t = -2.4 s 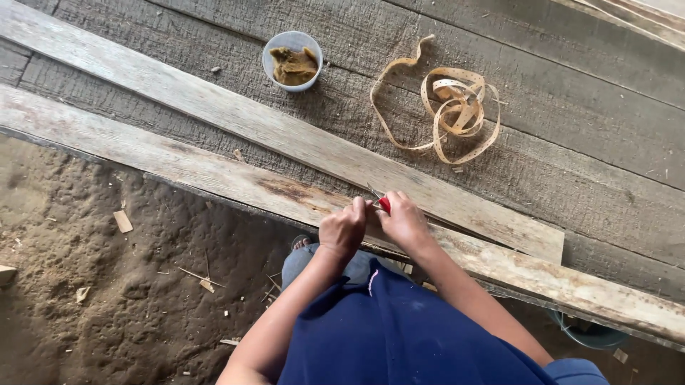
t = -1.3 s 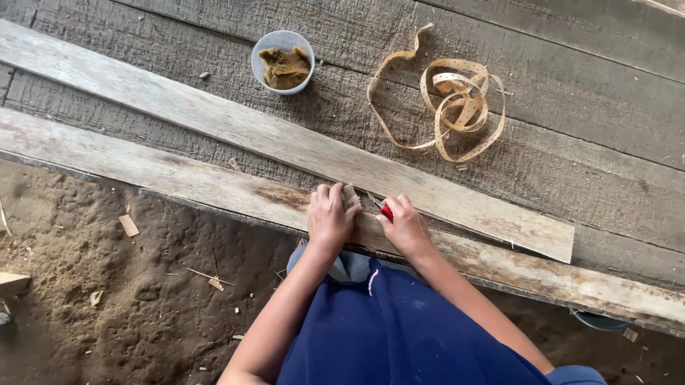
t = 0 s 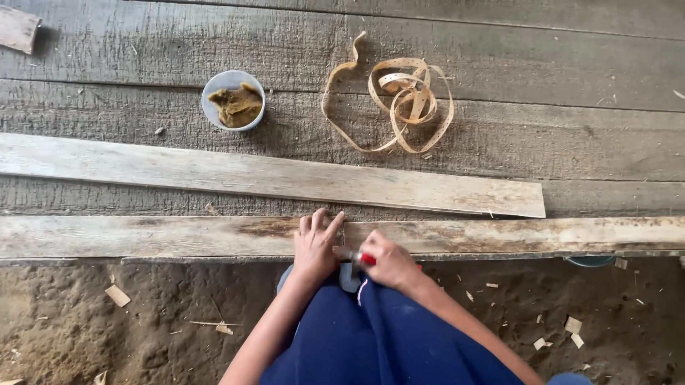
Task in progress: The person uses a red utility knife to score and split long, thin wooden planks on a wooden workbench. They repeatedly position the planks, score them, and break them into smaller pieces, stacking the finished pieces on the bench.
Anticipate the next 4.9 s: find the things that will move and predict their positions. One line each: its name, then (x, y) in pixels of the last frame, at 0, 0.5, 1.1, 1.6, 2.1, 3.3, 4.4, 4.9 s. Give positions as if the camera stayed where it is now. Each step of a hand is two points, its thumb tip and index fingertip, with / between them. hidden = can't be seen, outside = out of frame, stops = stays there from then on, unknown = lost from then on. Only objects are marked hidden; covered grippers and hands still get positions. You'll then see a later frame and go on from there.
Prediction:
red utility knife: (367, 259) (381, 197) (394, 209) stops
tangled length of perforated paper tape: (405, 102) (405, 102) (441, 87) (465, 86) stops
long thin wooden plank: (262, 178) (262, 178) (262, 178) (262, 178) (96, 150) outside hidden outside
left hand: (343, 254)/(341, 217) (346, 252)/(342, 220) (343, 239)/(337, 220) (242, 156)/(226, 142) (202, 110)/(210, 103) (127, 140)/(121, 91) (218, 157)/(235, 136) (276, 178)/(285, 142)
right hand: (360, 265)/(362, 256) (374, 206)/(378, 184) (457, 95)/(462, 109) (368, 126)/(371, 114) (292, 200)/(287, 155) (242, 121)/(233, 114) outside unknown

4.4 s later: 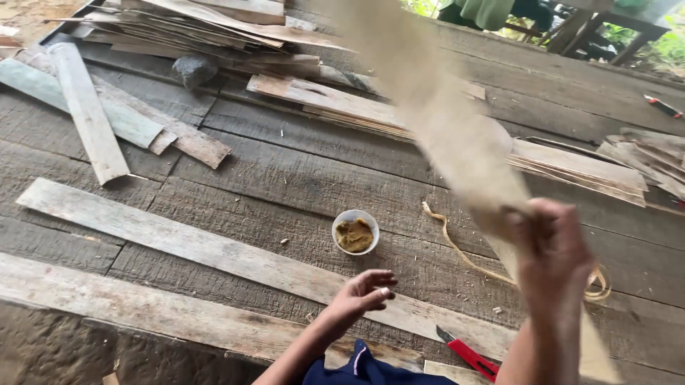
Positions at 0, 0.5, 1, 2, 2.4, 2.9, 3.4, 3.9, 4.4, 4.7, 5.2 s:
long thin wooden plank: (471, 160) (509, 203) (545, 243) (243, 135) (229, 111) (218, 107) (216, 115) (188, 109) (193, 102) (212, 105) (203, 90)
short pale curled wooden strip: (88, 112) (88, 112) (88, 112) (88, 112) (82, 105) (90, 105) (92, 151) stops
short greenish wooden strip: (53, 93) (53, 93) (53, 93) (53, 93) (53, 93) outside (21, 134) stops
short rough brown wooden strip: (155, 118) (155, 118) (155, 118) (155, 118) (155, 118) (151, 123) (96, 130) stops
left hand: (388, 292)/(394, 276) (425, 317)/(426, 287) (350, 294)/(360, 275) (120, 174)/(108, 146) (98, 143)/(79, 132) (107, 128)/(91, 129) (112, 169)/(102, 180) (148, 104)/(162, 122) (150, 104)/(161, 114) (154, 99)/(161, 109) (150, 93)/(141, 85)

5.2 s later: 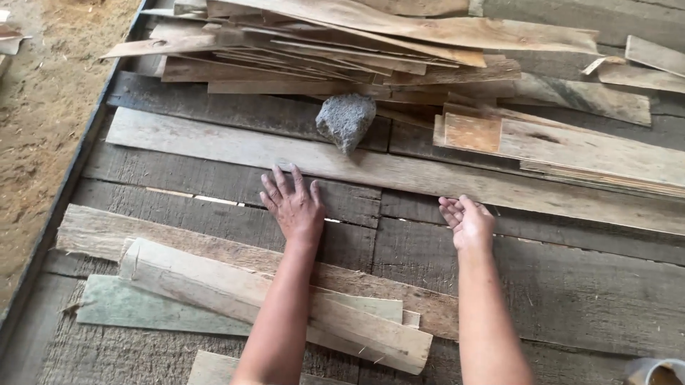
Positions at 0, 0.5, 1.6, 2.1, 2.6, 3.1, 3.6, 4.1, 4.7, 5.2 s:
long thin wooden plank: (396, 172) (389, 171) (382, 168) (372, 168) (370, 165) (378, 163) (388, 167) (376, 166) (400, 149) (400, 149)
long thin wooden plank: (214, 370) (214, 370) (214, 370) (214, 370) (214, 370) (214, 370) (214, 370) (214, 370) (214, 370) outside
left hand: (315, 184)/(294, 168) (309, 176)/(284, 164) (200, 134)/(165, 121) (182, 120)/(141, 109) (179, 118)/(143, 109) (230, 135)/(200, 122) (301, 155)/(278, 139) (330, 169)/(316, 147) (398, 368)/(405, 347) outside
right hand: (463, 196)/(463, 203) (450, 194)/(453, 201) (355, 186)/(360, 183) (297, 164)/(292, 152) (293, 164)/(290, 152) (289, 170)/(293, 154) (436, 204)/(442, 189) (465, 200)/(480, 190) (490, 364)/(489, 354) outside

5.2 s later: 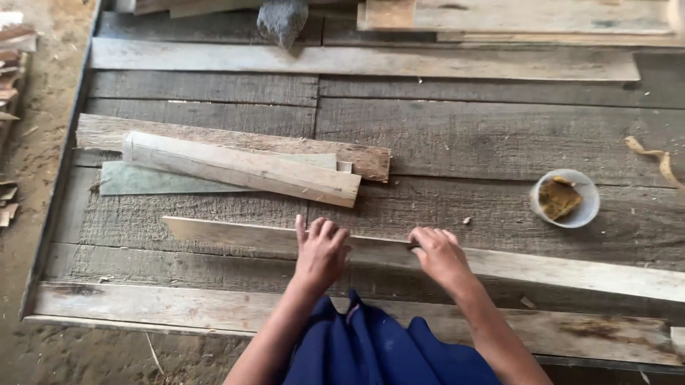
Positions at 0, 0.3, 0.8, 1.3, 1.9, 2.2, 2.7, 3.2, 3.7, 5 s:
long thin wooden plank: (471, 262) (470, 269) (574, 319) outside outside outside outside outside outside outside
left hand: (345, 247)/(345, 235) (361, 256)/(361, 250) (390, 312)/(376, 292) (398, 310)/(390, 309) (410, 301)/(409, 297) (444, 289)/(437, 283) outside outside outside outside
right hand: (415, 253)/(413, 240) (443, 261)/(441, 251) (578, 326)/(560, 313) outside (674, 286)/(682, 290) outside outside outside outside outside

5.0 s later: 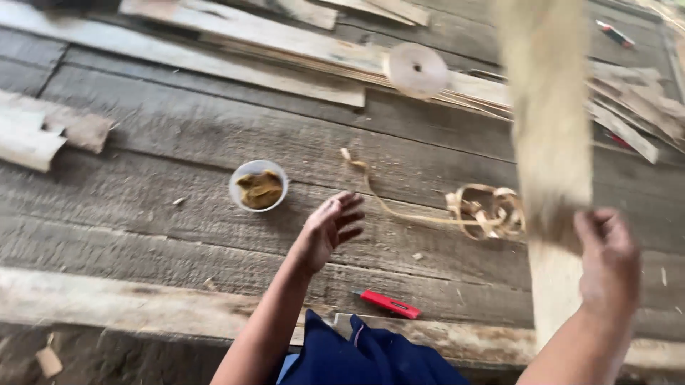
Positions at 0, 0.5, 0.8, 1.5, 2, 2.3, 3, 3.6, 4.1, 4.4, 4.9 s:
long thin wooden plank: (551, 171) (649, 250) (563, 246) (562, 203) (552, 166) (521, 148) (496, 127) (493, 121) (498, 124) (488, 123) (509, 141)
left hand: (338, 207)/(353, 196) (442, 311)/(452, 295) (371, 260)/(373, 248) (363, 218)/(342, 192) (392, 164)/(369, 146) (383, 131)/(363, 116) (366, 121)/(354, 101) (371, 115)/(358, 96) (375, 116)/(359, 96) (377, 123)/(362, 99) (431, 290)/(434, 288)

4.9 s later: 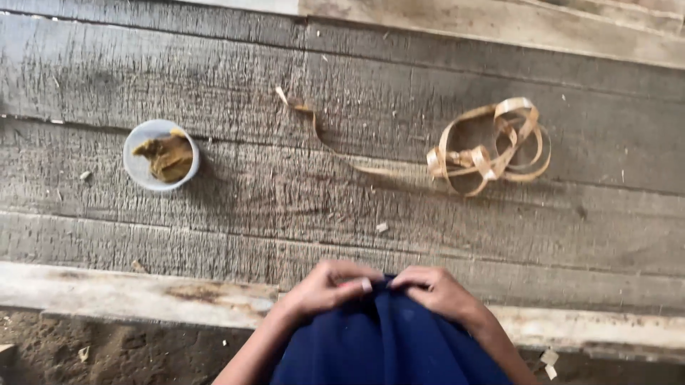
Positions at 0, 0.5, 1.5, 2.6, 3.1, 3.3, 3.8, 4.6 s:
red utility knife: hidden (345, 297) (410, 319) outside outside outside outside outside
long thin wooden plank: (503, 26) (503, 26) (503, 26) (503, 26) (503, 26) (503, 26) (623, 52) (605, 59)
left hand: (367, 284)/(377, 278) (340, 305)/(338, 287) (344, 316)/(350, 298) outside outside outside outside outside
right hand: (404, 287)/(395, 288) (362, 306)/(350, 286) (400, 328)/(406, 307) outside outside outside outside outside

